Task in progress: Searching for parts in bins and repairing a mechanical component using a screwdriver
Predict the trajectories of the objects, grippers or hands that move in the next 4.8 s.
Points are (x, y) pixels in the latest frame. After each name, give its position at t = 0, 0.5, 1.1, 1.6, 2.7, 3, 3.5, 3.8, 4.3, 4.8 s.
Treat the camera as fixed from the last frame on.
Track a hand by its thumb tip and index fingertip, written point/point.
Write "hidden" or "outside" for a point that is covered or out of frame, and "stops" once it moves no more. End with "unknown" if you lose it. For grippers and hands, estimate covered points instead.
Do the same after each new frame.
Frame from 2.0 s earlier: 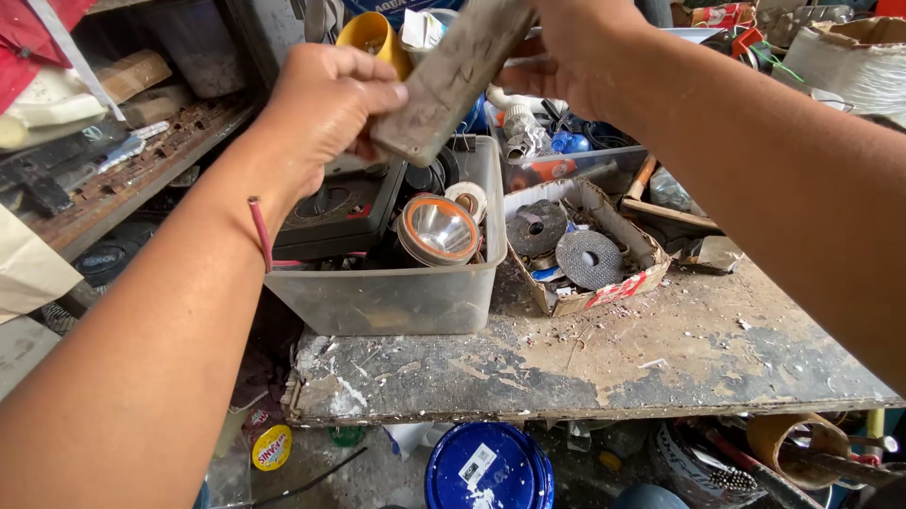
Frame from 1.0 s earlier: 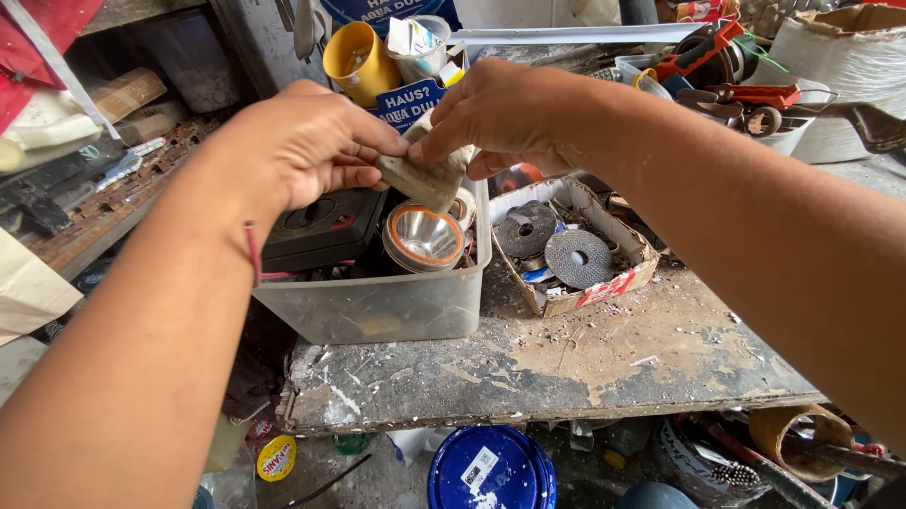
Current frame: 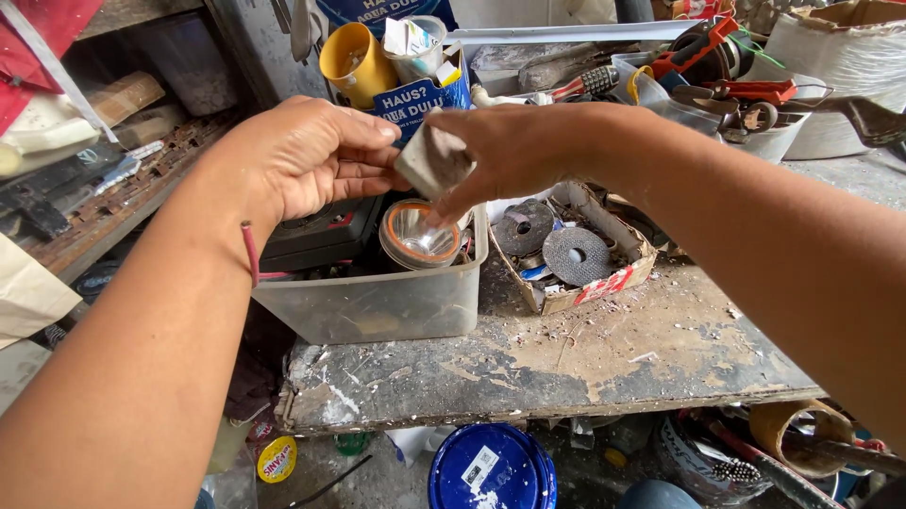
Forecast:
small dirty beige parts tray: (432, 160) (480, 105) (445, 128) (441, 150) (447, 190) (443, 179) (443, 167) (439, 173) (443, 182) (427, 155)
headlamp with orange rim: (420, 235) (431, 238) (409, 215) (388, 202) (400, 221) (400, 214) (378, 184) (377, 188) (380, 210) (389, 226)
left hand: (395, 139)/(398, 133) (425, 280)/(452, 234) (395, 243)/(438, 215) (357, 232)/(419, 197) (377, 252)/(432, 214) (383, 243)/(419, 195) (350, 213)/(370, 137) (346, 216)/(380, 148) (351, 243)/(393, 179) (362, 250)/(398, 198)
right hand: (430, 225)/(428, 116) (489, 88)/(464, 71) (456, 141)/(404, 101) (456, 97)/(453, 86) (447, 192)/(441, 169) (461, 196)/(445, 166) (490, 179)/(473, 169) (471, 189)/(467, 177) (452, 232)/(463, 165) (478, 176)/(491, 151)

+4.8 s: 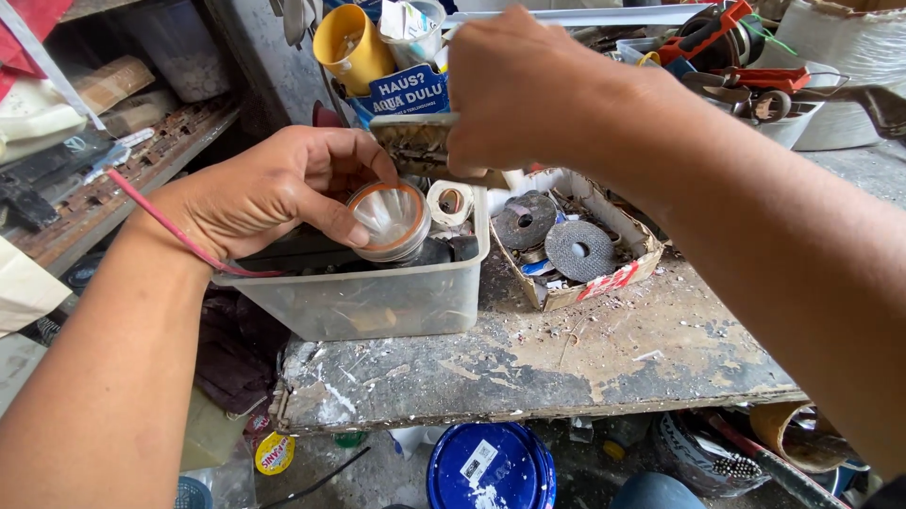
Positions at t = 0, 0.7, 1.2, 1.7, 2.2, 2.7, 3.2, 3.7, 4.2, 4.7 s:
small dirty beige parts tray: (428, 146) (458, 188) (458, 208) (455, 205) (454, 212) (456, 211) (465, 225) (465, 225) (463, 190) (472, 231)
headlamp with orange rim: (388, 219) (387, 223) (389, 225) (391, 230) (392, 236) (394, 210) (394, 228) (399, 206) (419, 148) (415, 208)
dark grey analog multimeter: (299, 234) (299, 234) (299, 234) (299, 234) (299, 234) (299, 234) (299, 234) (307, 210) (306, 181) (299, 190)
left hand: (360, 245)/(397, 191) (372, 216)/(392, 187) (376, 217)/(395, 190) (386, 216)/(385, 197) (399, 244)/(417, 201) (407, 247)/(409, 165) (313, 112)/(305, 73) (328, 225)/(301, 178) (359, 199)/(317, 221) (343, 190)/(276, 200)
right hand: (480, 167)/(494, 141) (426, 172)/(454, 201) (455, 184)/(459, 191) (461, 196)/(458, 168) (465, 202)/(459, 188) (456, 228)/(448, 186) (416, 188)/(420, 95) (374, 226)/(377, 214) (373, 129)/(409, 124) (377, 236)/(396, 188)

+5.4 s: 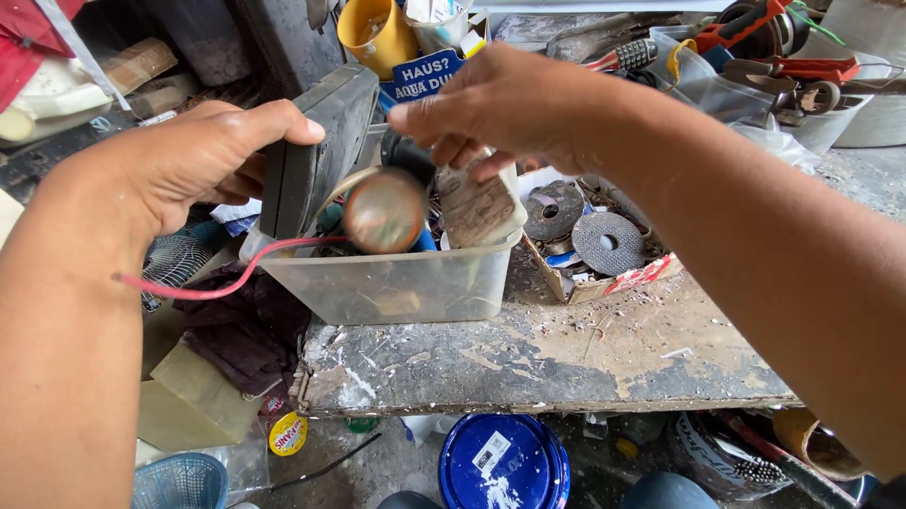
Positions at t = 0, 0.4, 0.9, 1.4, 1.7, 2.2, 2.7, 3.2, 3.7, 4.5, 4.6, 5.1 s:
headlamp with orange rim: (385, 212) (384, 249) stops
dark grey analog multimeter: (319, 153) (319, 153) (363, 150) (381, 175) stops
left hand: (315, 133)/(307, 170) (314, 139)/(303, 177) (391, 216)/(337, 192) (457, 117)/(428, 88) (440, 149)/(447, 166) (442, 102)/(483, 90) (457, 128)/(466, 113) (455, 109)/(451, 121) (400, 125)/(437, 126) (402, 115)/(429, 129) (410, 114)/(436, 111) (419, 127)/(440, 123)
right hand: (395, 122)/(417, 152) (480, 187)/(486, 185) (476, 185)/(475, 175) (486, 156)/(480, 147) (496, 164)/(511, 131) (496, 160)/(514, 166) (505, 164)/(511, 160) (512, 169)/(522, 169) (507, 167)/(520, 170) (507, 166)/(521, 168) (505, 164)/(515, 158) (504, 166)/(519, 168)

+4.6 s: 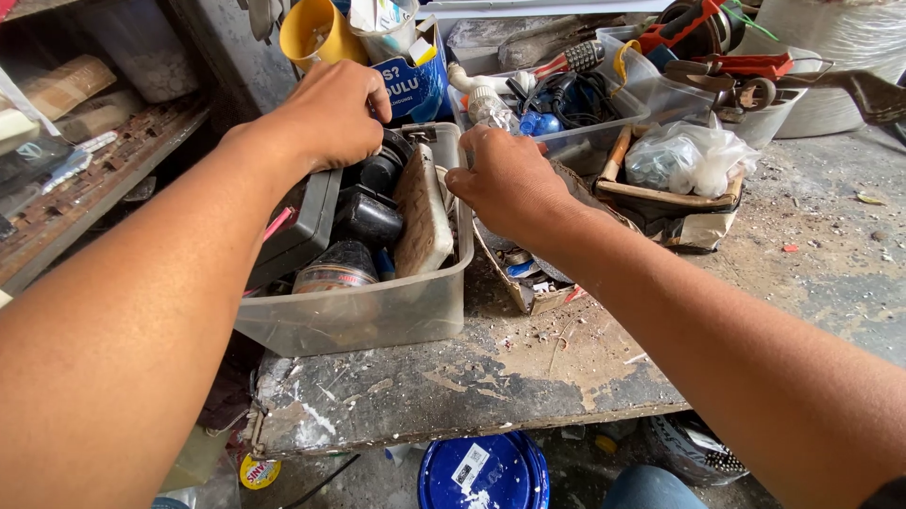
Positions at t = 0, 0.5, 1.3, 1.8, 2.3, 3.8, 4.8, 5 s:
small dirty beige parts tray: (420, 212) (420, 212) (420, 212) (427, 234) (408, 232) stops
left hand: (356, 130)/(385, 126) (368, 144)/(389, 139) (363, 142)/(373, 107) (475, 220)/(454, 198) (430, 219)/(419, 180) (429, 222)/(415, 185) (438, 225)/(413, 191) (431, 221)/(411, 190)
right hand: (459, 178)/(471, 170) (458, 180)/(475, 181) (458, 178)/(468, 166) (457, 175)/(466, 164) (446, 182)/(467, 124) (405, 178)/(464, 170) (440, 225)/(443, 213) (425, 163)/(420, 151)

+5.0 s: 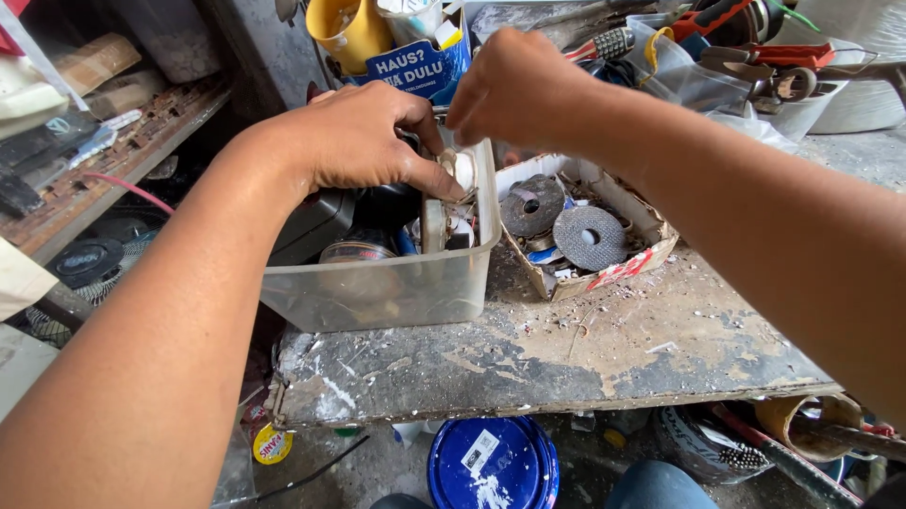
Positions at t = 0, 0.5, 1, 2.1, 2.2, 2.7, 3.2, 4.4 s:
small dirty beige parts tray: (433, 212) (432, 198) (440, 200) (443, 169) (440, 164) hidden hidden hidden
dark grey analog multimeter: (314, 223) (314, 223) (314, 223) (324, 98) (316, 92) (331, 78) (342, 70) (349, 64)
translucent plastic bin with red wire: (372, 243) (372, 243) (372, 243) (366, 188) (364, 185) (372, 160) (377, 144) (381, 127)
left hand: (460, 197)/(440, 168) (414, 170)/(434, 153) (391, 140)/(401, 88) (368, 139)/(336, 92) (365, 136)/(337, 90) (373, 128)/(349, 84) (373, 100)/(356, 66) (373, 84)/(363, 60)
right hand: (453, 143)/(448, 130) (444, 129)/(438, 112) (437, 124)/(422, 122) (434, 104)/(428, 107) (444, 103)/(449, 130) (368, 127)/(370, 126) (389, 120)/(395, 108) (397, 94)/(397, 87)

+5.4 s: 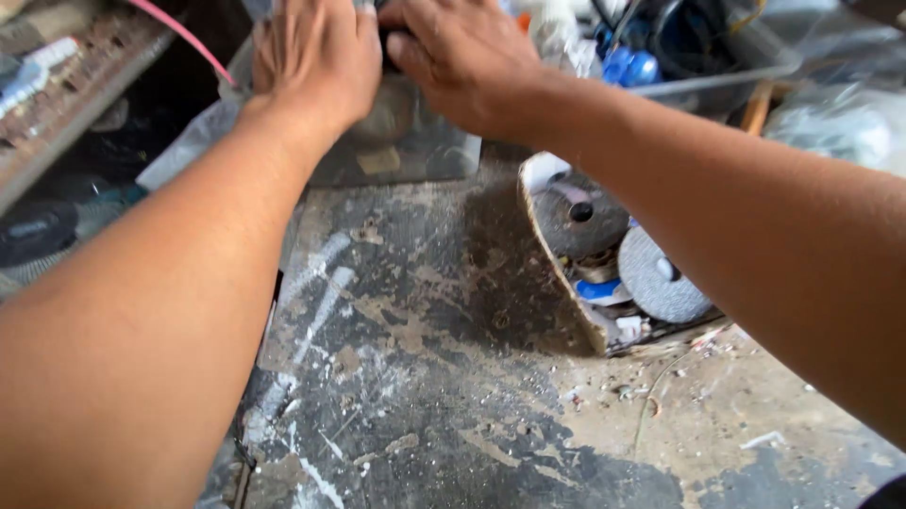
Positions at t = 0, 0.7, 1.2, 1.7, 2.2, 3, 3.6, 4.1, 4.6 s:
clear plastic tub of cables and fittings: (651, 57) (630, 54) (622, 49) (642, 58) (607, 67) stops
grey grinding disc: (665, 271) (665, 271) (665, 271) (665, 271) (665, 271) (665, 271) (665, 271) (656, 277) (632, 196)
left hand: (360, 8)/outside (555, 109)/(555, 123) (537, 88)/(521, 79) (590, 78)/(592, 68) (639, 36)/(657, 20) (606, 61)/(627, 44) (619, 114)/(628, 129) (640, 296)/(624, 210) (600, 211)/(601, 162)

